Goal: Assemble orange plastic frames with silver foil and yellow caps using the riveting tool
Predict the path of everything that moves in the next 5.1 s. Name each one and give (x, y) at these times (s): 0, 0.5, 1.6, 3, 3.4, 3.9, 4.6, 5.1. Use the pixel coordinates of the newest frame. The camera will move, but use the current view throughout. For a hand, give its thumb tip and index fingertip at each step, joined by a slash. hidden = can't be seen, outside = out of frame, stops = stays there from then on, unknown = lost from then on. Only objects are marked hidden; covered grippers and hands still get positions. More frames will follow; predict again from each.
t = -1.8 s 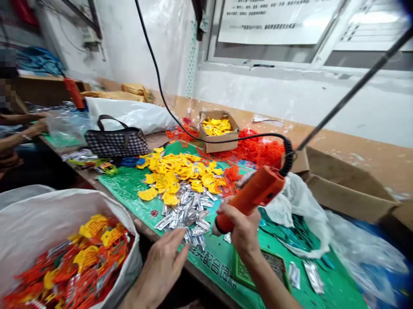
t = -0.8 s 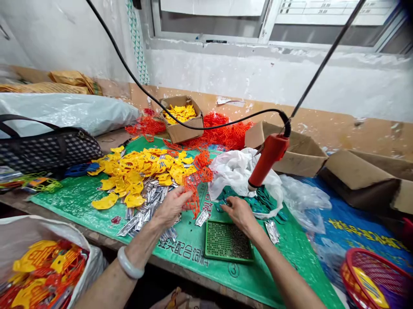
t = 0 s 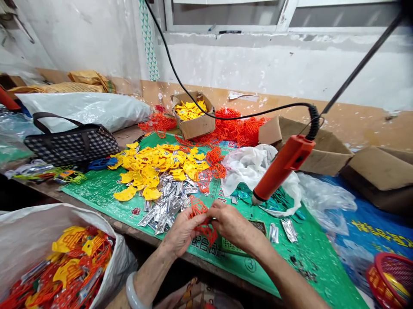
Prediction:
orange electric screwdriver: (283, 168) (283, 168) (283, 168) (283, 168) (283, 168) (283, 168) (300, 146) (296, 172)
orange plastic lattice frame: (203, 220) (204, 221) (204, 226) (202, 223) (201, 225) (209, 233) (213, 245) (218, 253)
teal plastic cap: hidden (214, 215) (218, 230) (208, 227) (206, 225) (211, 235) (214, 244) (220, 252)
left hand: (209, 214)/(209, 210) (209, 215)/(207, 208) (209, 221)/(210, 213) (205, 220)/(207, 216) (206, 223)/(205, 214) (214, 233)/(213, 220) (219, 245)/(217, 232) (227, 251)/(224, 243)
right hand: (217, 220)/(205, 221) (213, 222)/(206, 201) (218, 238)/(218, 223) (211, 233)/(211, 217) (208, 232)/(209, 214) (219, 244)/(225, 221) (278, 169)/(286, 150) (264, 199)/(263, 173)

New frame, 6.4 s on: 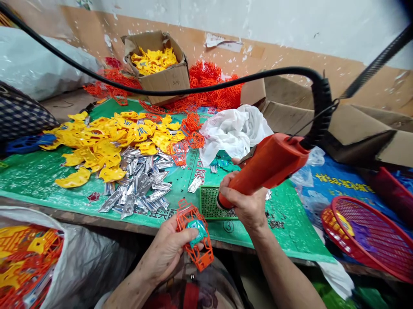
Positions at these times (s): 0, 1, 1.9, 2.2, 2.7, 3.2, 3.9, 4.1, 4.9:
orange electric screwdriver: (263, 168) (272, 191) (287, 231) hidden (276, 172) (268, 174) (299, 171) (305, 189) (296, 204)
orange plastic lattice frame: (195, 235) (193, 237) (192, 237) (193, 236) (190, 233) (189, 233) (187, 227) stops
teal plastic cap: (196, 232) (196, 234) (194, 236) (196, 235) (193, 231) (192, 231) (188, 223) stops
left hand: (201, 231)/(201, 216) (203, 235)/(202, 221) (205, 240)/(200, 230) (205, 240)/(204, 228) (197, 232)/(197, 213) (196, 232)/(195, 216) (190, 222)/(188, 204) (193, 224)/(189, 205) (192, 224)/(189, 208)
right hand: (221, 188)/(227, 186) (214, 216)/(232, 164) (205, 234)/(224, 193) (214, 237)/(236, 192) (228, 188)/(236, 180) (223, 190)/(228, 190) (237, 192)/(248, 176) (241, 209)/(264, 176) (228, 222)/(250, 174)

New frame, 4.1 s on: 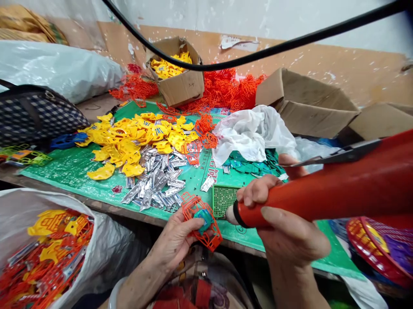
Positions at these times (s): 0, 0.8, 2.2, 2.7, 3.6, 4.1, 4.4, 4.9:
orange electric screwdriver: (336, 187) (328, 201) (347, 219) (311, 178) (297, 179) (318, 192) (310, 199) (304, 199)
right hand: (261, 207)/(286, 175) (247, 217)/(272, 172) (233, 223)/(256, 187) (247, 192)/(259, 181) (241, 193)/(246, 195) (255, 210)/(276, 173) (239, 221)/(260, 178) (235, 219)/(254, 174)

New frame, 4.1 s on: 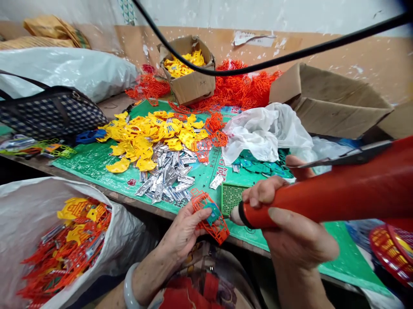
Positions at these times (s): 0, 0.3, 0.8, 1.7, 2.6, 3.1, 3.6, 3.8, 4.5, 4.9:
orange plastic lattice frame: (210, 217) (210, 217) (210, 218) (207, 216) (211, 204) (200, 197) (195, 190) (198, 190) (204, 185) (207, 176)
teal plastic cap: (212, 213) (212, 213) (211, 213) (210, 212) (213, 203) (202, 195) (196, 191) (198, 192) hidden hidden
silver foil piece: (217, 181) (217, 181) (217, 181) (217, 181) (217, 181) (214, 183) (208, 172) (207, 176) (212, 187) (212, 184)
left hand: (214, 209)/(213, 202) (214, 209)/(214, 198) (215, 209)/(214, 200) (214, 207)/(215, 201) (212, 196)/(216, 192) (200, 189)/(205, 186) (193, 185)/(198, 176) (195, 186)/(202, 176) (199, 191)/(202, 168) (204, 188)/(210, 179)
right hand: (267, 207)/(292, 170) (251, 216)/(274, 175) (247, 214)/(268, 171) (231, 221)/(250, 184) (251, 167)/(259, 147) (217, 185)/(214, 188) (206, 175)/(204, 178) (207, 182)/(208, 183) (210, 191)/(214, 197) (217, 185)/(215, 185)

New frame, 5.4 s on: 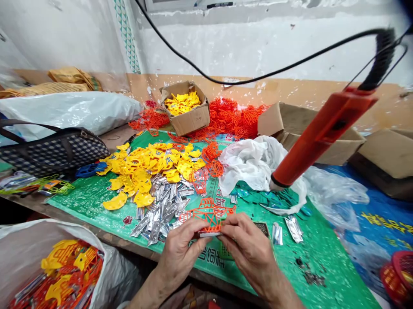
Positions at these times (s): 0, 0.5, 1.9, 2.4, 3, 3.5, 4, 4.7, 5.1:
orange electric screwdriver: (319, 137) (319, 137) (319, 137) (319, 137) (319, 137) (319, 137) (319, 137) (281, 197) (278, 200)
orange plastic lattice frame: (208, 215) (211, 221) (216, 221) (218, 224) (210, 245) (212, 250) (211, 247) (207, 242) (210, 240)
silver foil piece: (210, 233) hidden hidden hidden (215, 251) (217, 252) (212, 238) (207, 234) (208, 236)
left hand: (209, 236)/(213, 229) (208, 244)/(215, 240) (205, 245)/(212, 238) (205, 243)/(216, 239) unknown
right hand: (222, 233)/(217, 235) (229, 245)/(222, 248) (230, 243)/(221, 233) (233, 245)/(223, 239) (216, 254)/(217, 254) (214, 253)/(216, 247) (317, 173)/(345, 142) (246, 204)/(252, 203) (244, 208)/(250, 207)

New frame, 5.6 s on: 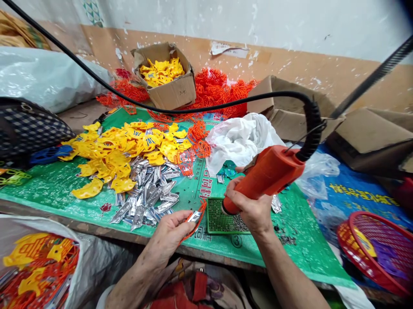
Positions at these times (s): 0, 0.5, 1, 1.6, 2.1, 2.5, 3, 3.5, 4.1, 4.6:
orange electric screwdriver: (263, 179) (290, 174) (289, 172) (288, 174) (289, 174) (288, 172) (288, 174) (280, 186) (299, 177) (276, 182)
orange plastic lattice frame: (196, 221) (198, 219) (197, 223) (198, 218) (192, 212) (192, 213) (199, 217) (194, 235) (194, 227) (197, 219)
left hand: (200, 223)/(206, 216) (203, 223)/(210, 217) (205, 226)/(211, 221) (206, 225)/(211, 217) (201, 222)/(207, 224) (201, 224)/(208, 221) (207, 225)/(211, 217) (205, 225)/(209, 222) (204, 219)/(206, 214) (198, 212)/(196, 211)
right hand: (228, 190)/(235, 184) (239, 189)/(247, 174) (223, 198)/(234, 167) (220, 198)/(234, 163) (223, 200)/(231, 170) (223, 198)/(232, 168) (221, 198)/(225, 181) (210, 206)/(219, 184) (227, 196)/(232, 185) (232, 195)/(238, 193)

